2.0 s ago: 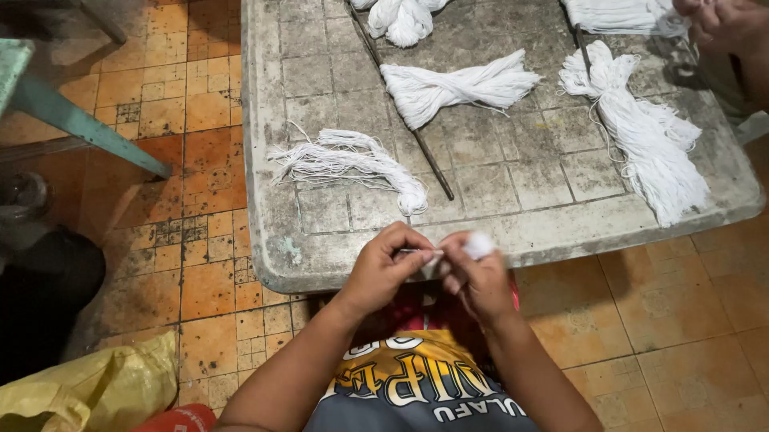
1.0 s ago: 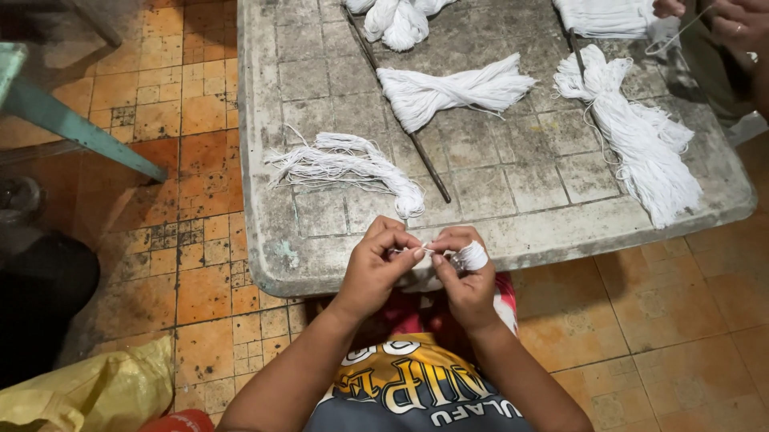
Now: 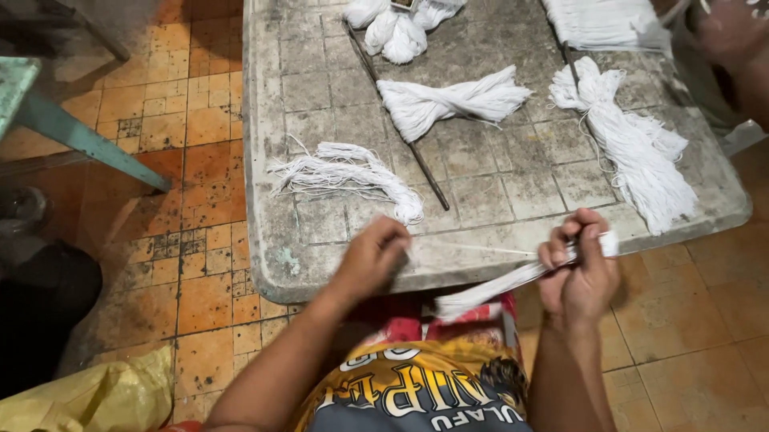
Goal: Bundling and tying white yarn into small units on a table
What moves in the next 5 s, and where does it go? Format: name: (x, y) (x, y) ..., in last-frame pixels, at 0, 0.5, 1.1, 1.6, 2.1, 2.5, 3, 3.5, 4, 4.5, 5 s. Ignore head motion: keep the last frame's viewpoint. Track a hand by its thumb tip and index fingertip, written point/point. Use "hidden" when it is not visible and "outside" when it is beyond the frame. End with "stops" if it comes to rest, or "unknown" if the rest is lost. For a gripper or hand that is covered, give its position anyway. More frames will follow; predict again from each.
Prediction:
small white yarn bundle: (541, 266) (453, 197) (446, 172) (654, 226) (473, 261) (468, 265) (471, 264) (473, 266) (472, 268) (529, 232) (462, 265)
single white yarn strand: hidden hidden hidden hidden (452, 232) (397, 237) (407, 231) (385, 230) (384, 229) (396, 223) (412, 236)
left hand: (407, 242)/(409, 238) (397, 197)/(402, 191) (390, 199)/(398, 192) (372, 176)/(376, 167) (449, 245)/(457, 248) (337, 227)/(334, 234) (359, 225)/(354, 222) (310, 219)/(306, 216) (307, 226)/(301, 225) (303, 238)/(293, 232) (423, 250)/(422, 220)
right hand: (592, 225)/(582, 214) (430, 206)/(436, 197) (423, 183)/(428, 178) (672, 191)/(664, 189) (461, 228)/(453, 220) (461, 235)/(454, 220) (466, 228)/(460, 216) (466, 223)/(460, 212) (465, 227)/(460, 214) (490, 215)/(518, 189) (420, 242)/(434, 216)

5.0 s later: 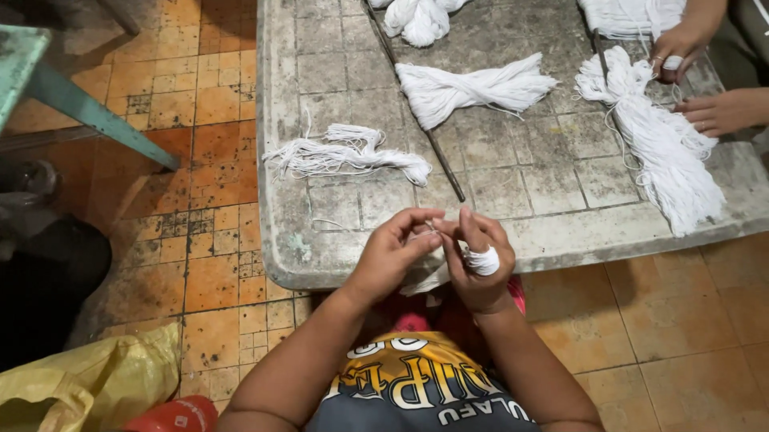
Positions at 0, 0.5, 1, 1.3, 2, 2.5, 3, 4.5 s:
small white yarn bundle: (482, 260) (439, 259) (474, 247) (478, 241) (457, 265) (593, 221) (483, 201) (484, 207)
single white yarn strand: (430, 228) (357, 238) (434, 233) (437, 238) hidden hidden hidden hidden
left hand: (441, 243)/(441, 211) (446, 263)/(451, 253) (429, 238)/(429, 234) (432, 241)/(431, 241) (446, 243)/(441, 236) (385, 202)/(386, 203) (390, 168)/(384, 169) (401, 210)/(410, 209)
right hand: (439, 235)/(456, 208) (432, 240)/(427, 235) (443, 237)/(443, 236) (439, 235)/(444, 227) (433, 295)/(440, 204) (613, 179)/(627, 152) (402, 198)/(412, 150) (438, 225)/(440, 218)

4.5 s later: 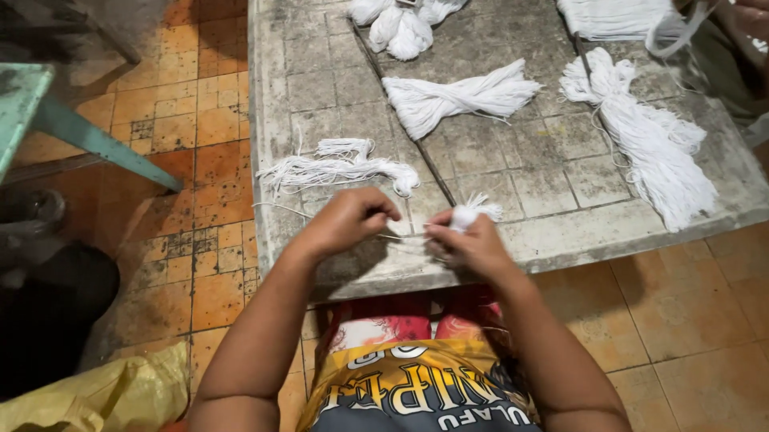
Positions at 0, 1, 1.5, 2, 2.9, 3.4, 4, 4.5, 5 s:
small white yarn bundle: (471, 214) (484, 249) (483, 251) (482, 251) (492, 248) (493, 248) (477, 223) (472, 224) (482, 255)
single white yarn strand: (396, 236) (407, 231) (395, 230) (392, 230) (403, 234) (433, 244) (387, 236) (387, 237) (394, 249)
left hand: (389, 220)/(397, 219) (354, 229)/(349, 226) (337, 224)/(331, 224) (318, 222)/(313, 224) (329, 223)/(324, 213) (410, 207)/(408, 206) (318, 234)/(314, 230) (326, 241)/(319, 242) (324, 234)/(317, 208)
right hand: (427, 234)/(429, 227) (492, 217)/(489, 222) (486, 223)/(488, 231) (484, 222)/(484, 229) (496, 227)/(497, 229) (492, 224)/(492, 229) (457, 239)/(462, 236) (453, 238)/(458, 236) (514, 241)/(507, 241)

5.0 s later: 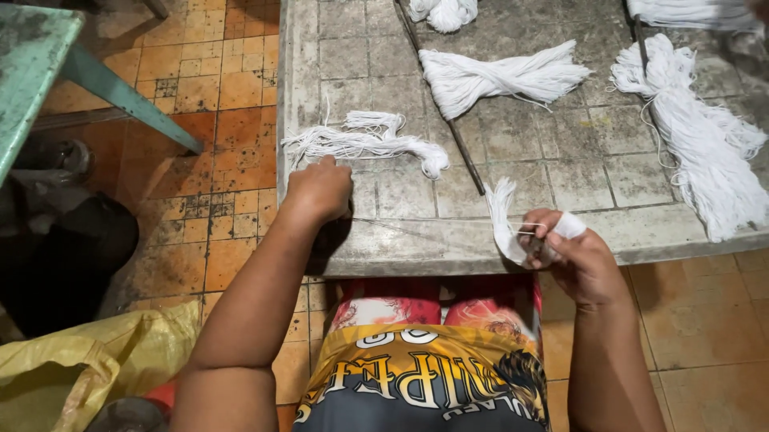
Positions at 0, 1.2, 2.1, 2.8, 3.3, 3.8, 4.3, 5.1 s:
small white yarn bundle: (514, 247) (471, 229) (495, 219) (477, 244) (547, 174) (479, 196) (481, 196) (465, 202)
single white yarn strand: (421, 232) (367, 220) (448, 215) hidden hidden hidden hidden hidden
left hand: (349, 209)/(343, 182) (460, 245)/(460, 235) (445, 216)/(444, 215) (465, 237)/(461, 230) (364, 162)/(359, 162) (293, 142)/(288, 145) unknown
right hand: (552, 236)/(543, 235) (447, 224)/(441, 236) (451, 216)/(454, 212) (460, 236)/(504, 149) (530, 157)/(533, 131) (369, 187)/(390, 128) (369, 179)/(392, 118) (436, 217)/(433, 182)

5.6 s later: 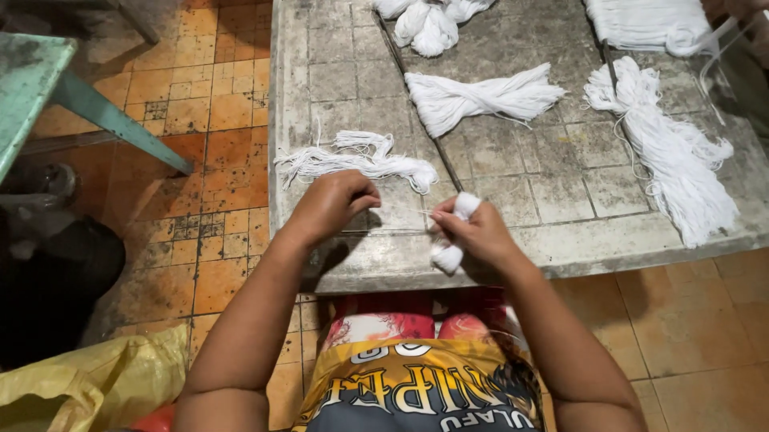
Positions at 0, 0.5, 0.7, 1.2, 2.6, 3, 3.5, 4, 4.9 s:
small white yarn bundle: (454, 238) (464, 252) (466, 253) (474, 254) (486, 242) (466, 238) (483, 235) (466, 231) (473, 237)
single white yarn strand: (406, 212) (413, 214) (421, 216) (395, 231) (389, 245) (410, 238) (439, 228) (428, 225) (439, 224)
left hand: (378, 205)/(373, 202) (378, 219)/(376, 214) (391, 214)/(382, 212) (330, 225)/(325, 222) (311, 236)/(301, 206) (391, 209)/(404, 199) (437, 230)/(436, 222) (423, 221)/(422, 213) (434, 230)/(431, 224)
right hand: (433, 218)/(432, 217) (460, 218)/(458, 219) (460, 217)/(460, 220) (465, 212)/(468, 221) (489, 224)/(487, 224) (442, 233)/(438, 228) (448, 224)/(441, 222) (432, 229)/(431, 228) (463, 218)/(457, 226)

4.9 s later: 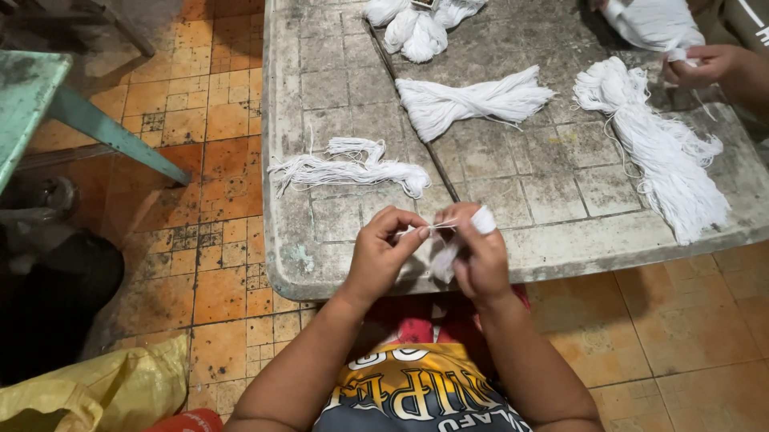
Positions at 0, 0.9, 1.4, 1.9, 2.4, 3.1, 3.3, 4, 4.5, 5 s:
small white yarn bundle: (466, 238) (572, 188) (475, 207) (479, 210) (488, 208) (489, 216) (482, 218) (484, 220) (516, 249) (525, 257)
single white yarn strand: (433, 226) (460, 197) hidden hidden hidden hidden hidden hidden hidden hidden
single white yarn strand: hidden hidden hidden (110, 198) (223, 207) (418, 222) (414, 228) (425, 217) (413, 222) (437, 230)
left hand: (428, 231)/(425, 225) (389, 195)/(393, 195) (394, 147)/(388, 151) outside/(11, 178) (345, 206)/(349, 204) (416, 203)/(418, 210) (419, 204)/(420, 209) (426, 218)/(425, 213) (300, 191)/(297, 188) (366, 197)/(371, 187)
right hand: (456, 219)/(450, 226) (530, 163)/(533, 147) (384, 220)/(408, 171) (385, 223)/(410, 173) (413, 202)/(422, 175) (430, 214)/(433, 214) (420, 226)/(424, 222) (420, 225)/(429, 207) (521, 236)/(519, 228) (531, 236)/(532, 233)

